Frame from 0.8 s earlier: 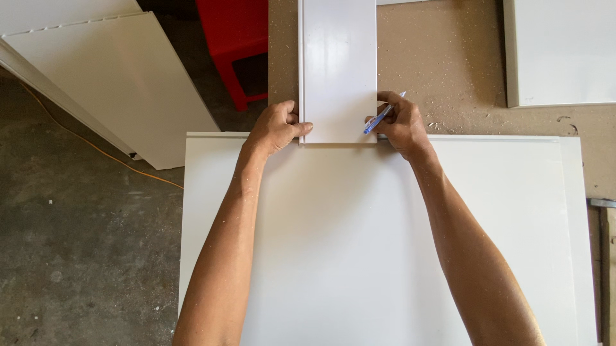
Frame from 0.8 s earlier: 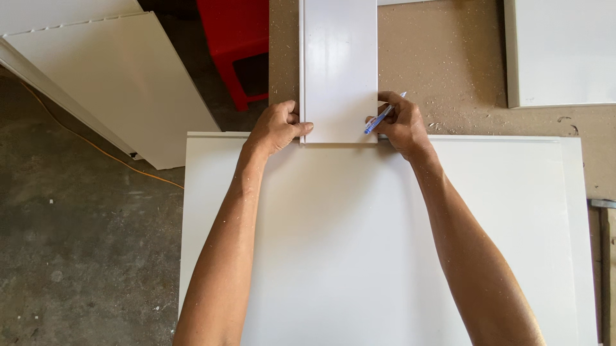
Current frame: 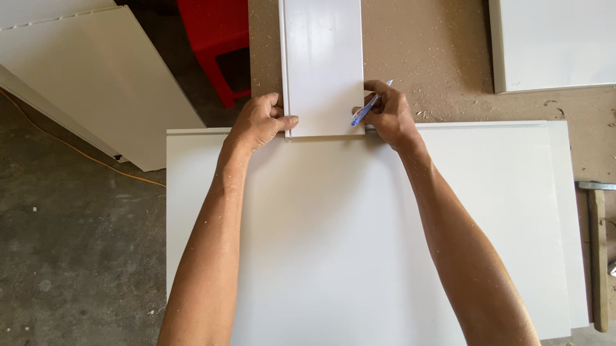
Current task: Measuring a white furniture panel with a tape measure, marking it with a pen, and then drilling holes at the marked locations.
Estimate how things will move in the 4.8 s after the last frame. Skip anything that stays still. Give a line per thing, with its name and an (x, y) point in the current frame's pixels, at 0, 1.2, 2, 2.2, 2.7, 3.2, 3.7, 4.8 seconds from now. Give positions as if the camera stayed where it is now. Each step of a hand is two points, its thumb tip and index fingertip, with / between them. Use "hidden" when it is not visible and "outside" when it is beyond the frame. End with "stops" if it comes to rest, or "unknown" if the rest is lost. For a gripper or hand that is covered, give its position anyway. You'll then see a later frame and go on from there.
blue ballpoint pen: (371, 105) (371, 103) (372, 122) (371, 121) (372, 121) (373, 125) (433, 113) (373, 135)
narrow white plastic panel: (322, 66) (322, 63) (324, 70) (323, 69) (321, 70) (321, 66) (322, 71) (323, 86)
left hand: (301, 129)/(294, 120) (298, 130)/(291, 123) (299, 128)/(293, 119) (303, 130)/(283, 100) (310, 125)/(290, 99) (308, 125)/(291, 102) (310, 124)/(291, 98) (303, 120)/(295, 102)
right hand: (349, 116)/(356, 91) (350, 117)/(357, 91) (354, 131)/(360, 115) (355, 132)/(359, 115) (356, 130)/(362, 117) (353, 131)/(360, 112) (397, 109)/(391, 97) (360, 141)/(356, 145)

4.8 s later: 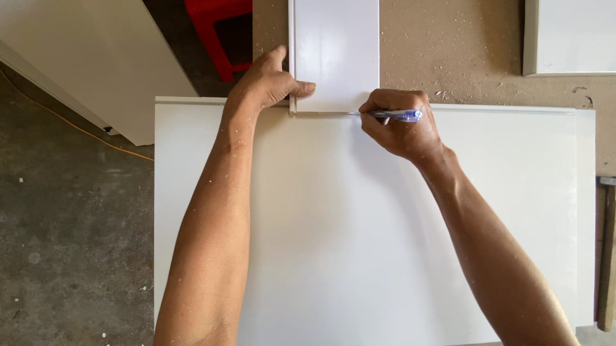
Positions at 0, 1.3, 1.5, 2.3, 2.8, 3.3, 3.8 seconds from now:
blue ballpoint pen: (388, 114) (473, 98) (449, 102) (402, 83) (352, 101) (354, 98) (334, 114)
right hand: (372, 121)/(368, 125) (434, 94)/(435, 91) (407, 101)/(408, 94) (368, 95)/(369, 92) (329, 115)/(330, 116) (328, 109)/(330, 111) (313, 119)/(313, 120)

